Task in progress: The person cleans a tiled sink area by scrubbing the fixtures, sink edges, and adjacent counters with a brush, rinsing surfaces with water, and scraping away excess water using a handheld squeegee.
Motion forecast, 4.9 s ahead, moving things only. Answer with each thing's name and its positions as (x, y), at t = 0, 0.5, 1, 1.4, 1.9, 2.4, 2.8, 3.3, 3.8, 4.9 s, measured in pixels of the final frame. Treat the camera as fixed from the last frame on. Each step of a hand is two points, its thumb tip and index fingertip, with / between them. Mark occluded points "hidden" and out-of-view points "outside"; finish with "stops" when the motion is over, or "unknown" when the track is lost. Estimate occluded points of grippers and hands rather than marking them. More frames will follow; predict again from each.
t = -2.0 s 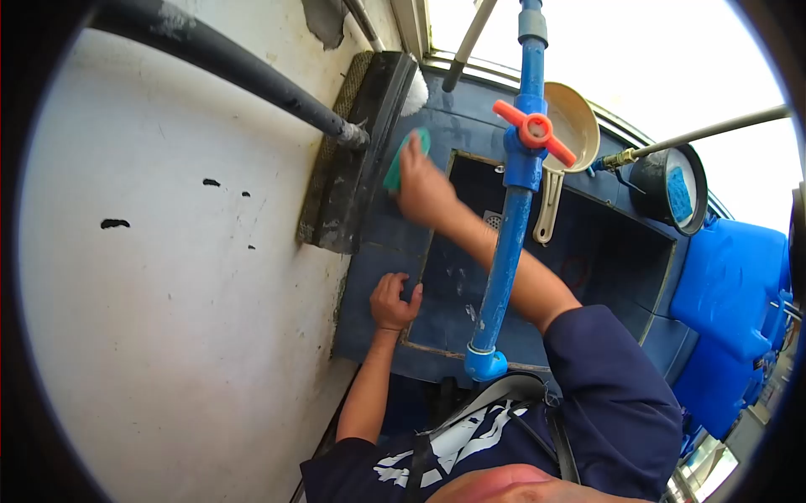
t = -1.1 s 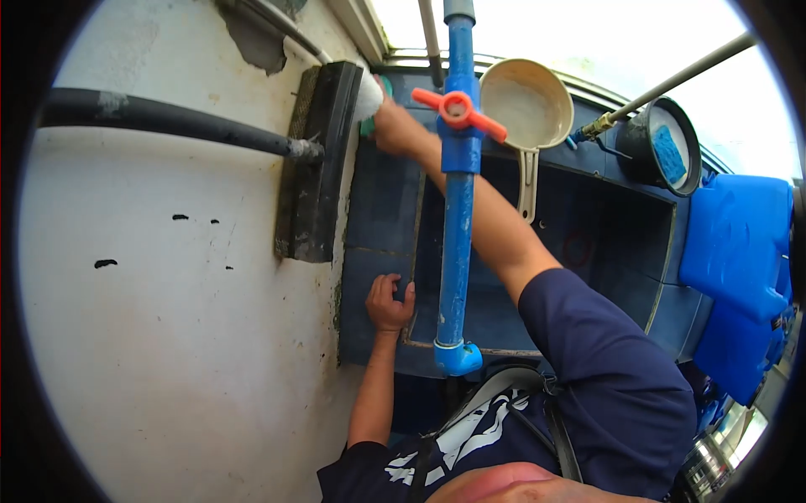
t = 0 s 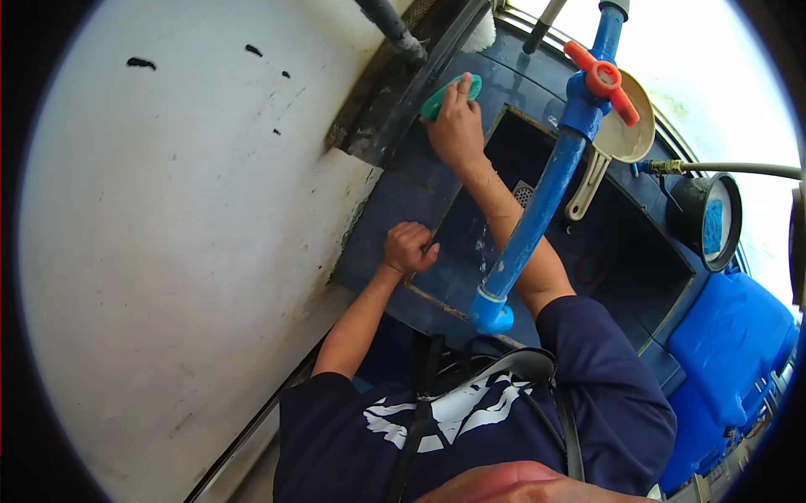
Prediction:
green scrub brush: (448, 96) (395, 169) (389, 179) (390, 173) (388, 186) (404, 214) (428, 196) (462, 151) (403, 233) (464, 146)
left hand: (438, 244)/(423, 245) (443, 255)/(437, 241) (408, 282)/(394, 280) stops
right hand: (433, 116)/(451, 85) (393, 186)/(392, 157) (389, 210)/(393, 168) (390, 189)/(392, 158) (390, 205)/(398, 169) (412, 235)/(406, 201) (426, 211)/(435, 175) (447, 186)/(471, 147) (404, 267)/(393, 242) (448, 205)/(444, 165)

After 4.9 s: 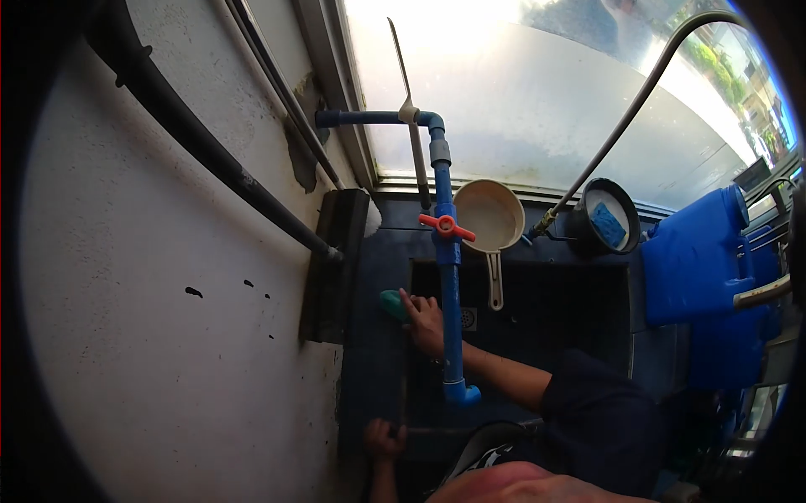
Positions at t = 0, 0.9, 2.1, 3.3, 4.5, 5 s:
green scrub brush: (394, 304) (381, 308) (392, 209) (363, 358) (442, 329) (550, 373)
left hand: (405, 427)/(392, 432) (404, 420)/(391, 426) (403, 420)/(390, 427) (403, 422)/(392, 429) (405, 420)/(394, 429) (486, 335)/(464, 322)
right hand: (404, 353)/(387, 324) (399, 320)/(385, 296) (390, 227)/(389, 208) (385, 369)/(362, 347) (443, 340)/(450, 315) (545, 385)/(555, 365)

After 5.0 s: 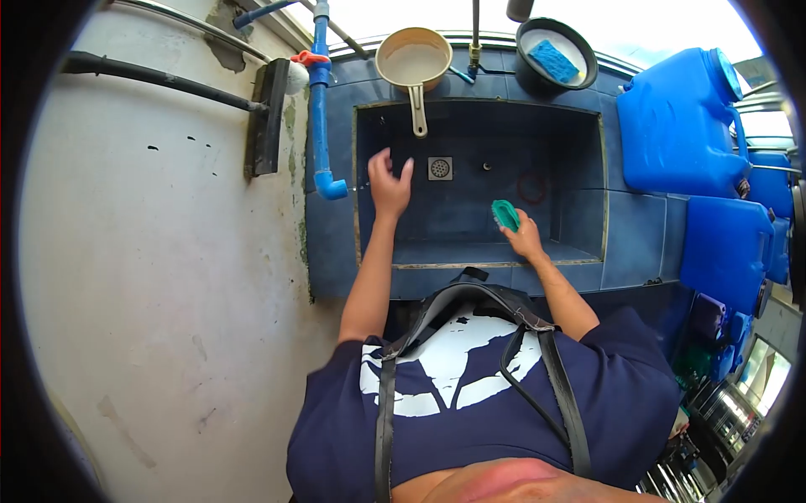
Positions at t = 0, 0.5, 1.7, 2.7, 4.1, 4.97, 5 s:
green scrub brush: (506, 216) (547, 232) (546, 232) (543, 231) (379, 78) (419, 57) (419, 56)
beige plastic water dipper: (413, 63) (414, 83) (321, 203) (333, 155) (319, 85) (326, 79) (326, 79)
left hand: (411, 161)/(389, 150) (428, 126)/(419, 138) (332, 237)/(332, 255) (351, 187)/(348, 207) (340, 114)/(341, 128) stops
right hand: (501, 228)/(513, 209) (541, 241)/(554, 226) (541, 239)/(552, 226) (539, 240)/(550, 226) (378, 94)/(375, 67) (418, 69)/(440, 54) (419, 68)/(442, 53)

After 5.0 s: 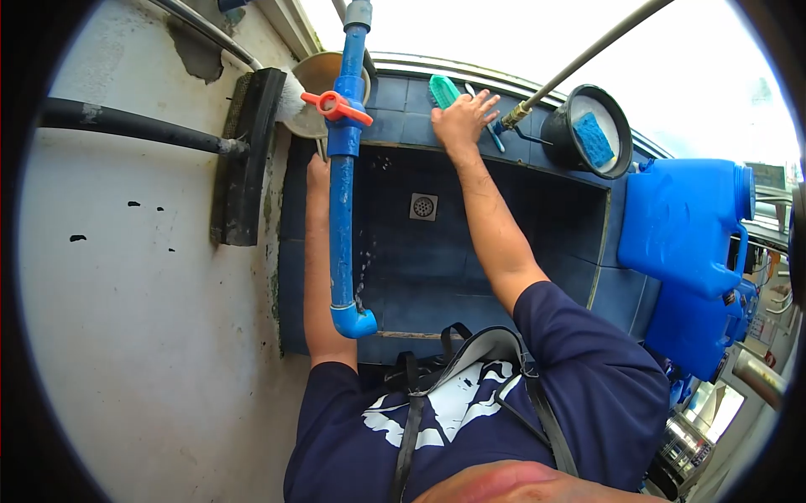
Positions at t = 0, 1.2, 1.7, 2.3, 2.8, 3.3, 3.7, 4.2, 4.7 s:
green scrub brush: (445, 93) (456, 230) (446, 151) (471, 106) (450, 122) (368, 239) (513, 122) (511, 142) (488, 148)
blue and white toothbrush: (487, 122) (445, 272) (366, 227) (288, 181) stops
left hand: (336, 144)/(334, 161) (331, 190)/(328, 188) (357, 251)/(358, 250) (346, 232)/(333, 218) (324, 331)/(312, 327) (325, 328)/(309, 329) stops
right hand: (441, 108)/(473, 97) (443, 246)/(451, 246) (437, 168)/(462, 145) (454, 120)/(485, 101) (438, 139)/(464, 114) (383, 246)/(382, 230) (516, 153)/(513, 126) (523, 159)/(520, 125) (485, 170)/(499, 143)

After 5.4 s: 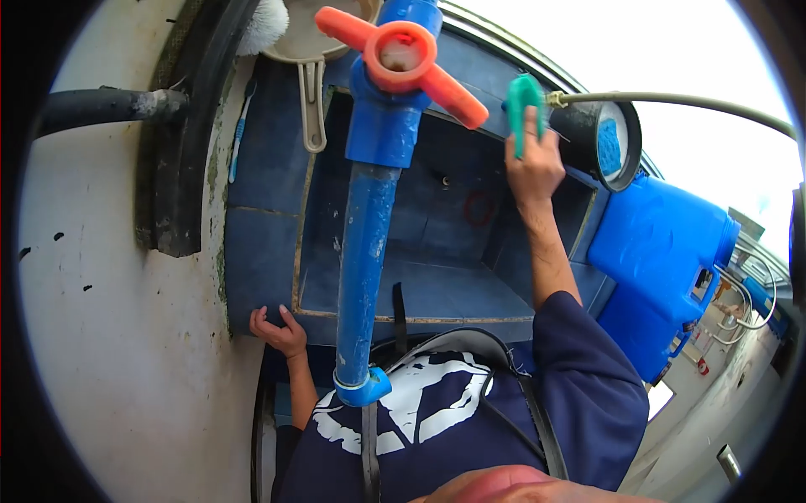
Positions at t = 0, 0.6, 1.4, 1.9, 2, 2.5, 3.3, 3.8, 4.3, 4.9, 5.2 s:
green scrub brush: (525, 111) (525, 107) (547, 106) (545, 106) (524, 109) (538, 100) (518, 106) (543, 105) (538, 112) (557, 121) (532, 118)
right hand: (517, 133)/(534, 107) (514, 126)/(537, 102) (518, 124)/(544, 100) (518, 126)/(541, 99) (515, 132)/(531, 102) (512, 122)/(538, 93) (504, 127)/(527, 99) (519, 124)/(554, 99) (524, 136)/(545, 109) (544, 137)/(559, 111) (528, 142)/(540, 114)

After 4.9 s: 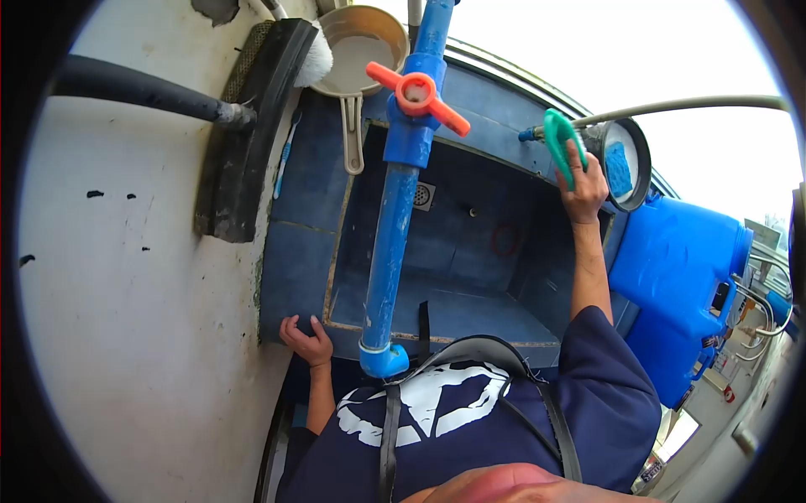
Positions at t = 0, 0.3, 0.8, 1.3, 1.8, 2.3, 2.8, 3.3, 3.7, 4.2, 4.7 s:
green scrub brush: (564, 146) (542, 145) (538, 144) (590, 184) (564, 166) (584, 148) (578, 153) (580, 146) (585, 128) (572, 140) (575, 164)
left hand: (311, 318)/(295, 318) (313, 318)/(296, 317) (312, 318)/(296, 317) (314, 319)/(298, 320) (320, 312)/(305, 311) (628, 128)/(622, 110) (634, 123)/(609, 121) (636, 122)/(609, 119) (634, 122)/(607, 119) (631, 117)/(603, 114) (630, 115)/(605, 114)
right hand: (554, 162)/(564, 136) (540, 168)/(548, 141) (531, 163)/(544, 131) (566, 187)/(593, 172) (557, 164)/(560, 159) (578, 147)/(562, 147) (581, 147)/(566, 148) (570, 159)/(563, 159) (577, 143)/(567, 140) (568, 139)/(554, 135) (573, 164)/(560, 161)

